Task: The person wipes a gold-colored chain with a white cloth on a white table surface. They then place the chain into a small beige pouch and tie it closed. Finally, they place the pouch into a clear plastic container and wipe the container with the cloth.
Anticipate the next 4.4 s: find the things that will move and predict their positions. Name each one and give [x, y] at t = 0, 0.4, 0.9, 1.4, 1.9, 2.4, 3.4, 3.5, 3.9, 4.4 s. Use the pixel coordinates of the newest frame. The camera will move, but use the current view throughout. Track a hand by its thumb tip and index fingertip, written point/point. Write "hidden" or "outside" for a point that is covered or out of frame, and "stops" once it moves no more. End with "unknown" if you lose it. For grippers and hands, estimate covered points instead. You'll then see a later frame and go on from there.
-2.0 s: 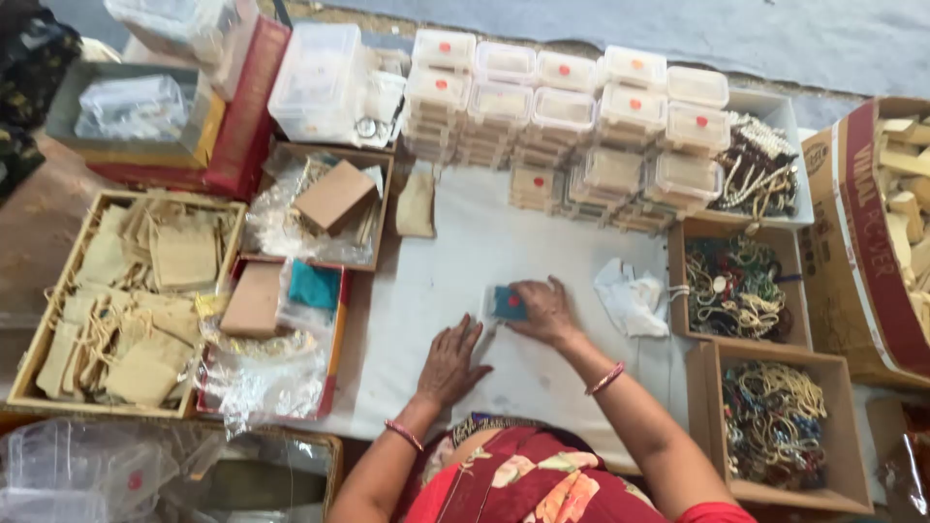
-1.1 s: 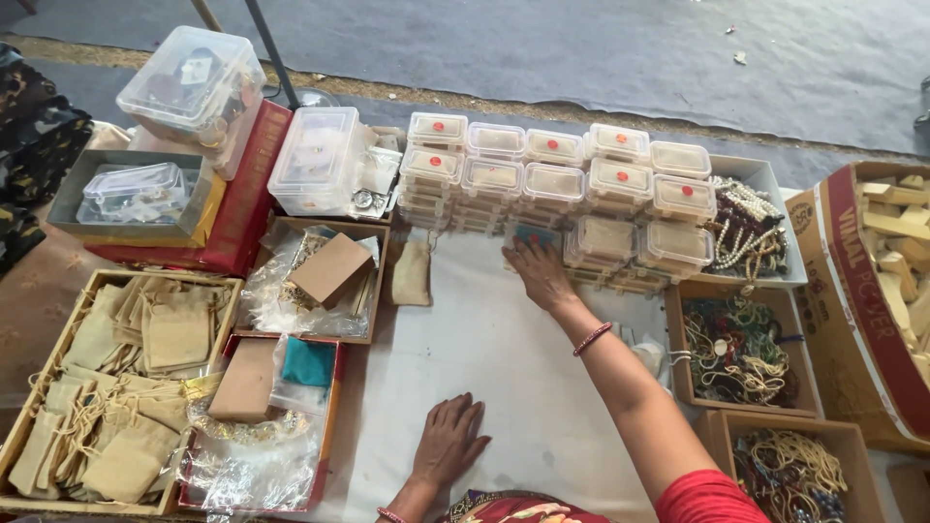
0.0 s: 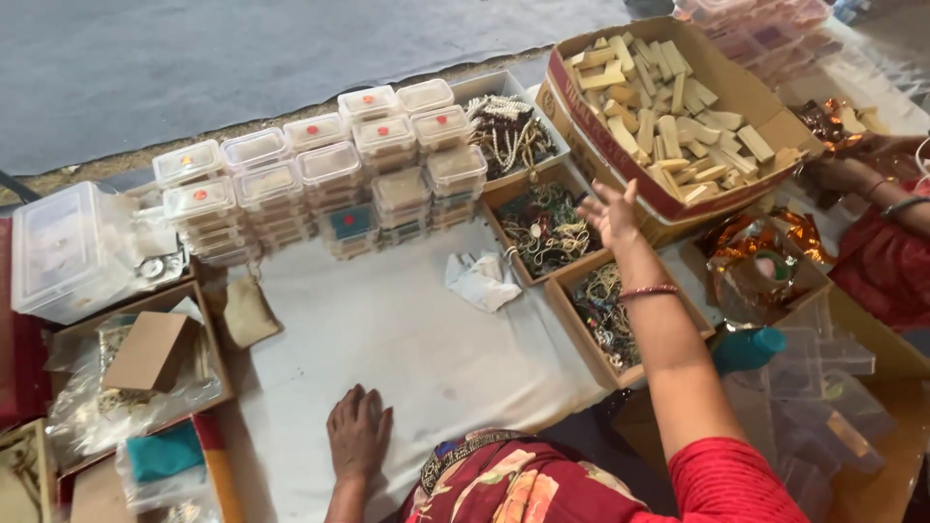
gold-colored chain: hidden hidden hidden [527, 199] [444, 342] [436, 349] [471, 324] [468, 333] [425, 351] [428, 346]
white cloth: [481, 279] [481, 279] [481, 279] [481, 279] [481, 279] [479, 282] [478, 311] [476, 312] [476, 291] [474, 294]
left hand: [388, 411]/[370, 391] [393, 395]/[373, 379] [394, 409]/[373, 391] [397, 416]/[374, 393] [380, 416]/[363, 395] [412, 393]/[414, 378] [475, 331]/[476, 318] [456, 322]/[462, 311] [372, 369]/[371, 365] [383, 384]/[379, 370]
right hand: [596, 184]/[636, 180] [565, 198]/[566, 192] [535, 220]/[541, 214] [541, 178]/[538, 173] [488, 268]/[480, 260] [482, 328]/[487, 289] [470, 342]/[475, 323] [470, 335]/[479, 318] [476, 310]/[485, 295] [478, 316]/[475, 304]

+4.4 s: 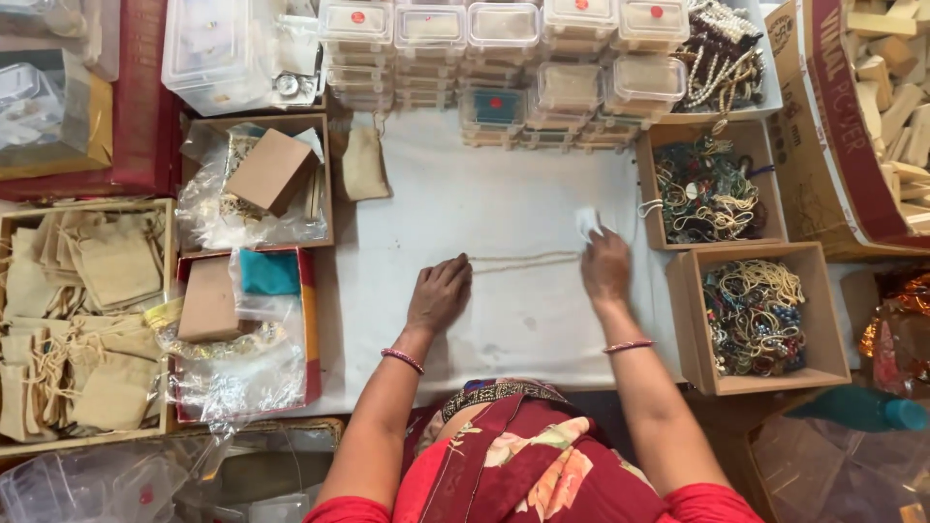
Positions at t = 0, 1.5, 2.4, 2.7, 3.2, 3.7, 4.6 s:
gold-colored chain: [523, 261] [529, 256] [507, 254] [515, 258] [516, 251] [535, 239] [517, 258]
white cloth: [589, 224] [480, 240] [551, 234] [553, 226] [575, 238] [630, 246] [630, 246]
left hand: [466, 280]/[467, 265] [464, 280]/[464, 261] [461, 282]/[461, 256] [462, 285]/[459, 254] [462, 284]/[461, 255] [503, 264]/[495, 255] [487, 283]/[479, 278]
right hand: [582, 248]/[585, 234] [486, 276]/[469, 257] [559, 268]/[541, 244] [561, 258]/[550, 232] [572, 268]/[569, 247] [551, 269]/[550, 240] [564, 275]/[536, 245]

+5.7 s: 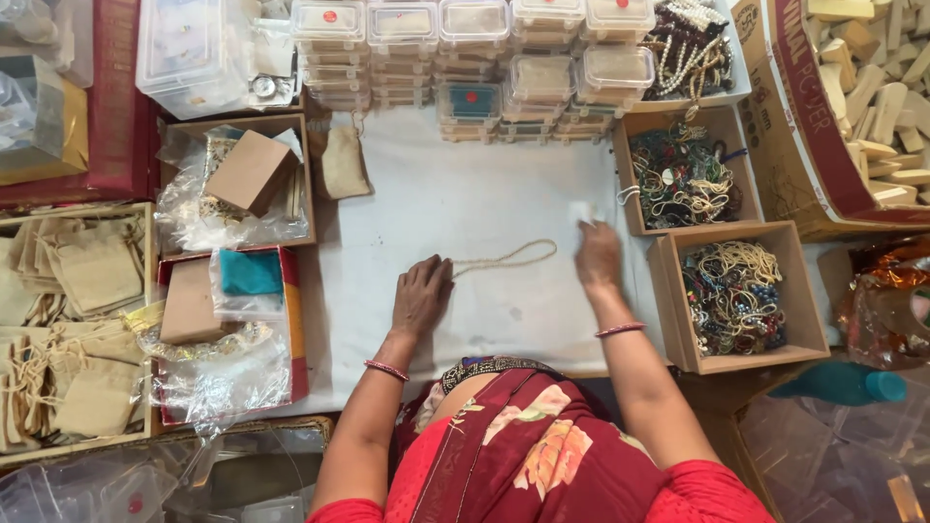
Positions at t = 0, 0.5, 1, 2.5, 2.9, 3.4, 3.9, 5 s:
gold-colored chain: [501, 260] [483, 265] [506, 258] [490, 262] [494, 258] [522, 252] [505, 251] [507, 250]
white cloth: [586, 215] [527, 232] [450, 252] [511, 228] [540, 225] [467, 244] [565, 225] [446, 235]
right hand: [588, 234]/[580, 222] [514, 268]/[508, 244] [465, 276]/[450, 259] [509, 252]/[499, 233] [534, 257]/[531, 237] [488, 271]/[465, 255] [565, 252]/[560, 235] [450, 279]/[443, 252]

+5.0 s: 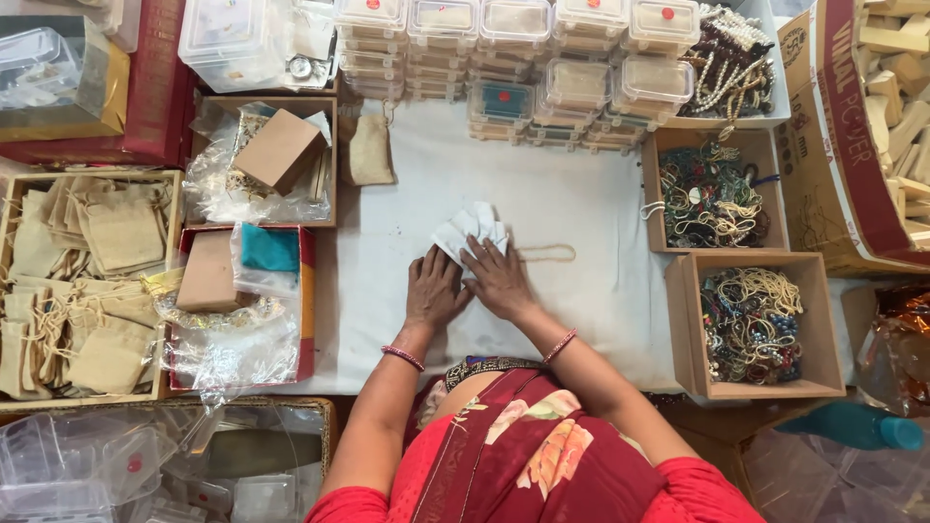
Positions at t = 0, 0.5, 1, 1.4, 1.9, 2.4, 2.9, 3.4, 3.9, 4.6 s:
gold-colored chain: [530, 253] [519, 253] [474, 254] [518, 249] [517, 269] [522, 271] [550, 262] [513, 260] [507, 261] [505, 258]
white cloth: [471, 231] [593, 224] [511, 232] [610, 214] [608, 228] [600, 226] [494, 246] [580, 229] [555, 234] [549, 233]
left hand: [473, 285]/[457, 253] [476, 284]/[458, 245] [476, 285]/[457, 247] [470, 279]/[460, 252] [464, 281]/[459, 269] [464, 268]/[461, 268] [461, 264]/[453, 260] [457, 264]/[452, 262] [459, 269]/[452, 266] [473, 279]/[465, 254]
right hand: [470, 275]/[466, 248] [582, 252]/[584, 232] [502, 274]/[500, 246] [592, 244]/[603, 223] [580, 276]/[570, 265] [577, 257]/[575, 250] [505, 269]/[494, 257] [576, 257]/[566, 238] [559, 266]/[544, 247] [559, 266]/[538, 245]

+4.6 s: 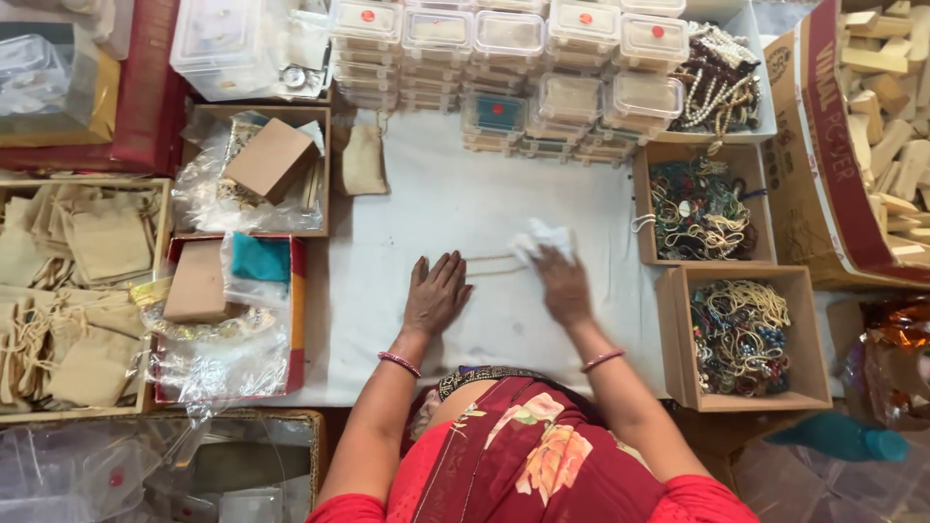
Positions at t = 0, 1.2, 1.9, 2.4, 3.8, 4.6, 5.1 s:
gold-colored chain: [501, 264] [538, 262] [509, 269] [512, 269] [500, 265] [538, 264] [557, 264]
white cloth: [545, 240] [493, 237] [546, 227] [555, 227] [504, 241] [505, 266] [519, 252]
left hand: [469, 285]/[461, 260] [476, 296]/[471, 272] [480, 302]/[482, 270] [475, 301]/[473, 278] [473, 283]/[472, 277] [479, 288]/[474, 271] [501, 294]/[497, 272]
right hand: [555, 273]/[534, 251] [506, 260]/[489, 244] [549, 255]/[538, 237] [563, 263]/[545, 239] [519, 274]/[497, 257] [522, 300]/[502, 283] [537, 279]/[522, 262]

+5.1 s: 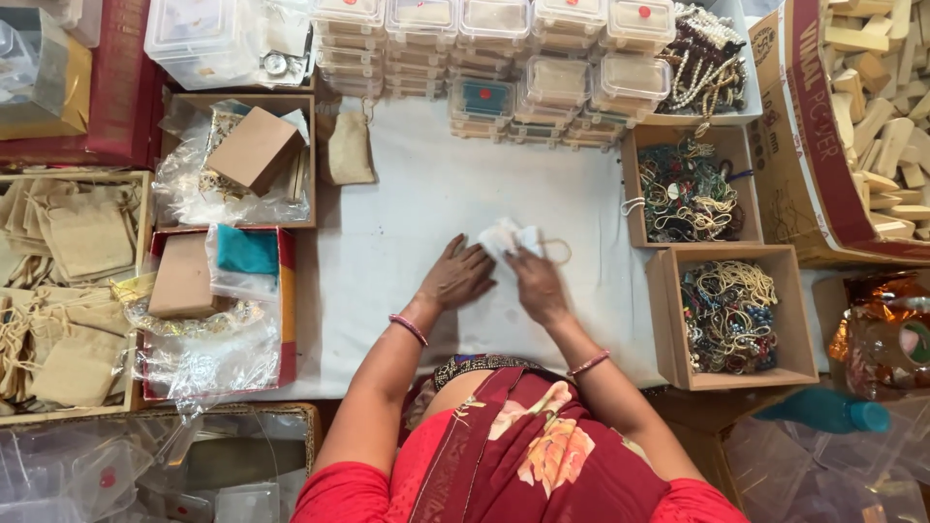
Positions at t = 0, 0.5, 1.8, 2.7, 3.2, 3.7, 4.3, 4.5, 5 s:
gold-colored chain: [549, 251] [500, 248] [508, 252] [508, 253] [516, 250] [514, 244] [504, 241] [510, 240] [482, 245]
white cloth: [510, 240] [540, 221] [596, 230] [626, 381] [450, 243] [577, 214] [559, 217] [575, 206] [500, 228]
left hand: [494, 282]/[489, 261] [458, 276]/[456, 246] [452, 275]/[451, 257] [457, 277]/[456, 258] [451, 281]/[444, 257] [457, 260]/[456, 247] stops
right hand: [530, 267]/[514, 250] [548, 249]/[537, 234] [577, 262]/[582, 238] [635, 399]/[635, 384] [465, 272]/[447, 253] [575, 230]/[575, 220] [563, 252]/[549, 224] [578, 235]/[564, 208] [516, 258]/[493, 238]

